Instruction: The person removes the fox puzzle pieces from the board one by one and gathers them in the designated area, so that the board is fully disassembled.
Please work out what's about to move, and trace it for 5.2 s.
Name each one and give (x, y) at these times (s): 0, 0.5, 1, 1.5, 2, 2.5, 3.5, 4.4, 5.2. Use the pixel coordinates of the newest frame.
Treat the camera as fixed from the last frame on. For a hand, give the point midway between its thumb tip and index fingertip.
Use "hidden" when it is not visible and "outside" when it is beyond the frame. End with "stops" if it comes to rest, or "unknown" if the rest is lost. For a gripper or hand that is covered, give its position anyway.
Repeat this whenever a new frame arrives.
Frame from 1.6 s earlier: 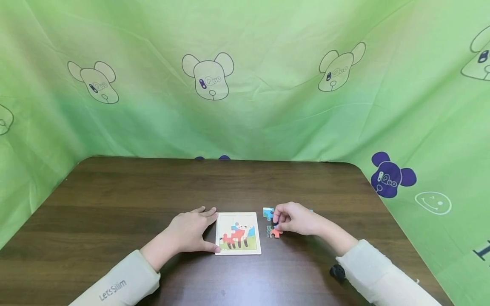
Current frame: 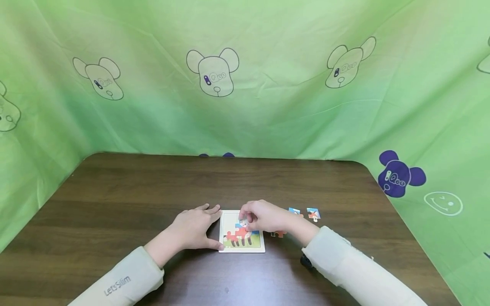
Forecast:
blue and orange fox-body puzzle piece: (241, 230) (241, 229) (241, 229) (241, 230) (241, 230) (245, 229) (262, 226) (287, 225) (297, 232)
right hand: (258, 225) (258, 226) (256, 225) (253, 223) (253, 223) (258, 222) (276, 221) (301, 219) (311, 225)

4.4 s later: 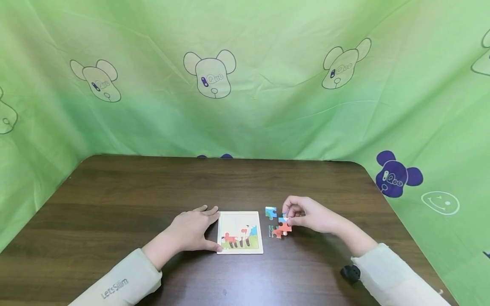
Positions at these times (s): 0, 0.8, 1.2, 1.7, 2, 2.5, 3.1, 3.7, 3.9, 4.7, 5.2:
blue and orange fox-body puzzle piece: (285, 225) (295, 232) stops
right hand: (299, 219) (309, 226) (308, 225) (313, 225) (308, 222) (285, 222) (266, 225) (263, 231) (262, 232) (264, 229) (264, 226)

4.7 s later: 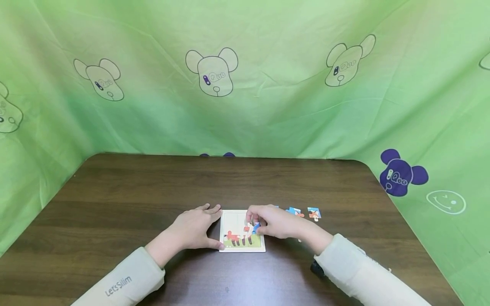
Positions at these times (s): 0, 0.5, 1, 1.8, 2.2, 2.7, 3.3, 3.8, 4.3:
white and light blue puzzle piece: (253, 229) (252, 228) (254, 228) (264, 230) (273, 227) (290, 225) (309, 224) (320, 229) (321, 231)
right hand: (266, 227) (266, 225) (268, 224) (278, 226) (287, 225) (304, 222) (323, 221) (331, 225) (334, 227)

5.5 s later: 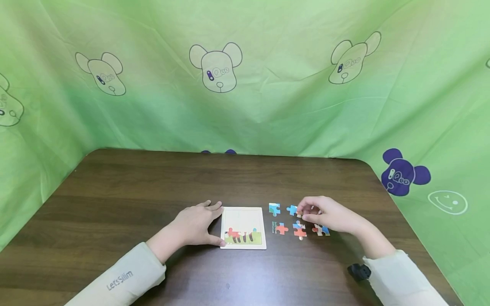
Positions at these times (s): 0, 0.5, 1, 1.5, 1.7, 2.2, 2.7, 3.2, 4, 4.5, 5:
orange and grass-green corner puzzle piece: (231, 236) (231, 236) (231, 236) (231, 236) (231, 237) (231, 236) (232, 236) (232, 235) (233, 233) (241, 232) (254, 231)
right hand: (312, 216) (280, 217) (256, 226) (249, 232) (249, 233) (249, 234) (248, 231) (248, 230) (249, 229) (257, 227) (269, 226)

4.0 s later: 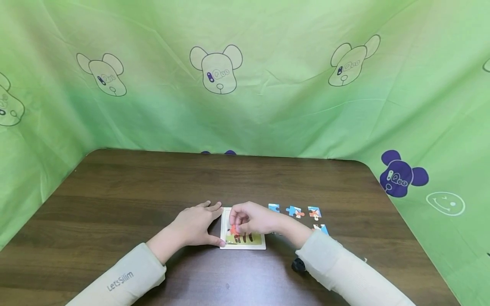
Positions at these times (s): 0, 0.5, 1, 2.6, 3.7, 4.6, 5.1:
orange and grass-green corner puzzle piece: (233, 234) (240, 232) (253, 231) (282, 249) stops
right hand: (249, 229) (256, 228) (268, 226) (295, 243) (286, 237) (263, 234) (262, 237)

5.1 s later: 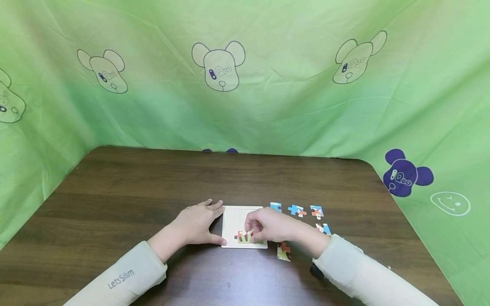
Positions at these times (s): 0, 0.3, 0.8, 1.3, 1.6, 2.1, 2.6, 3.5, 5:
green puzzle piece with fox legs: (243, 237) (243, 237) (243, 236) (243, 236) (243, 238) (245, 239) (251, 239) (264, 236) (303, 248)
right hand: (264, 236) (264, 236) (264, 236) (263, 236) (263, 237) (264, 236) (269, 236) (282, 234) (318, 245)

